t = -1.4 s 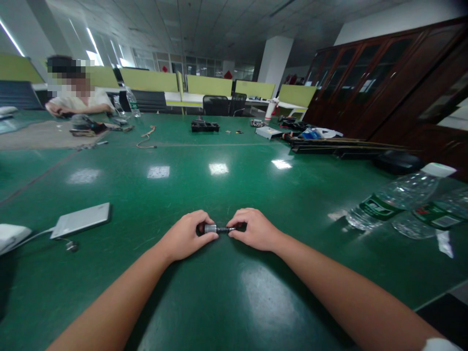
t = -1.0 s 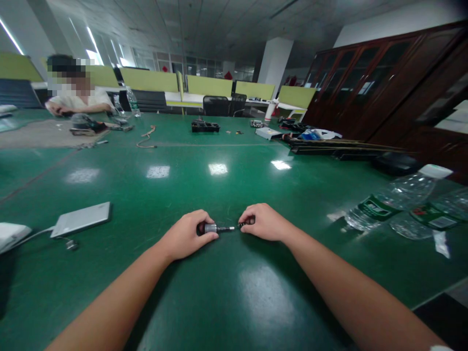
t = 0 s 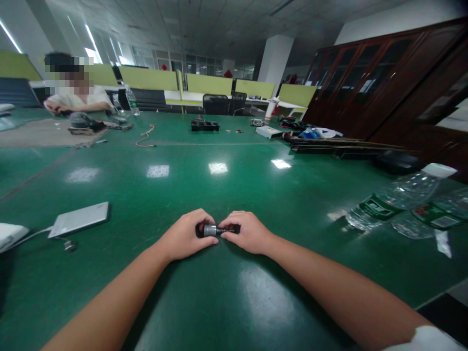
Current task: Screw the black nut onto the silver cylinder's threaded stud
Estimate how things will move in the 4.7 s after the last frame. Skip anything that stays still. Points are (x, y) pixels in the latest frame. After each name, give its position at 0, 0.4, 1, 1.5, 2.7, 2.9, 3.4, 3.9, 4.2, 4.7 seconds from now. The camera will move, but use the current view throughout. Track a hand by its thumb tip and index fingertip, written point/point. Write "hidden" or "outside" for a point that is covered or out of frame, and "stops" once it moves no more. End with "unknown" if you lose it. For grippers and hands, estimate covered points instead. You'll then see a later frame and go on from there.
black nut: (233, 229) (230, 229) (232, 226) (233, 226) (241, 224) (244, 221) (243, 221) (233, 229) stops
right hand: (223, 235)/(218, 231) (220, 233)/(216, 229) (221, 232)/(218, 228) (224, 232)/(220, 228) (232, 231)/(228, 228) (237, 228)/(235, 226) (235, 230)/(231, 226) (224, 235)/(220, 230) stops

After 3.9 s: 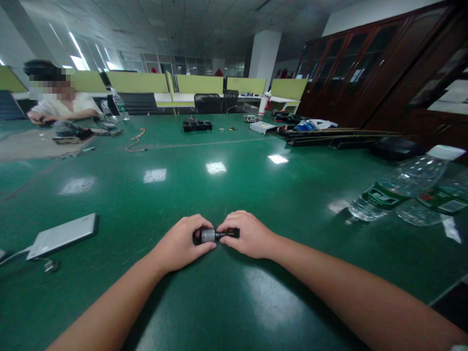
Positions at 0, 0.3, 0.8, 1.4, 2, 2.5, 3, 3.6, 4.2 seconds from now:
black nut: (231, 233) (230, 233) (231, 232) (234, 231) (236, 230) (238, 228) (242, 222) (238, 228) (232, 231)
right hand: (222, 241)/(217, 235) (220, 242)/(216, 236) (221, 241)/(217, 237) (224, 239)/(221, 235) (226, 238)/(223, 234) (227, 236)/(225, 232) (235, 229)/(233, 227) (229, 236)/(223, 231) (221, 237)/(218, 233)

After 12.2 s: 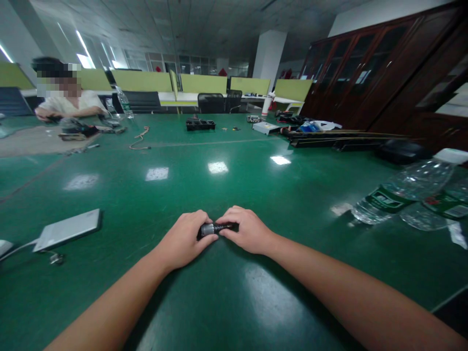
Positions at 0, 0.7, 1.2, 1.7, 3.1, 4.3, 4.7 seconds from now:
black nut: (231, 226) (231, 226) (232, 226) (234, 226) (245, 215) (231, 230) (233, 230)
right hand: (221, 231)/(215, 227) (221, 232)/(216, 229) (222, 233)/(216, 229) (224, 232)/(218, 229) (239, 221)/(236, 220) (220, 236)/(217, 232) (222, 236)/(218, 232)

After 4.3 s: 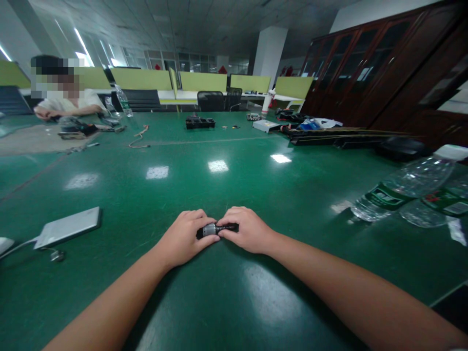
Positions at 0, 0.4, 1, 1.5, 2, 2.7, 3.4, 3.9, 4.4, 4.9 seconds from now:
black nut: (230, 227) (232, 227) (234, 226) (237, 225) (240, 222) (242, 219) (229, 226) stops
right hand: (219, 233)/(216, 229) (221, 233)/(217, 229) (223, 233)/(219, 230) (226, 232)/(222, 228) (231, 229)/(227, 227) (233, 226)/(228, 223) (221, 233)/(215, 227) stops

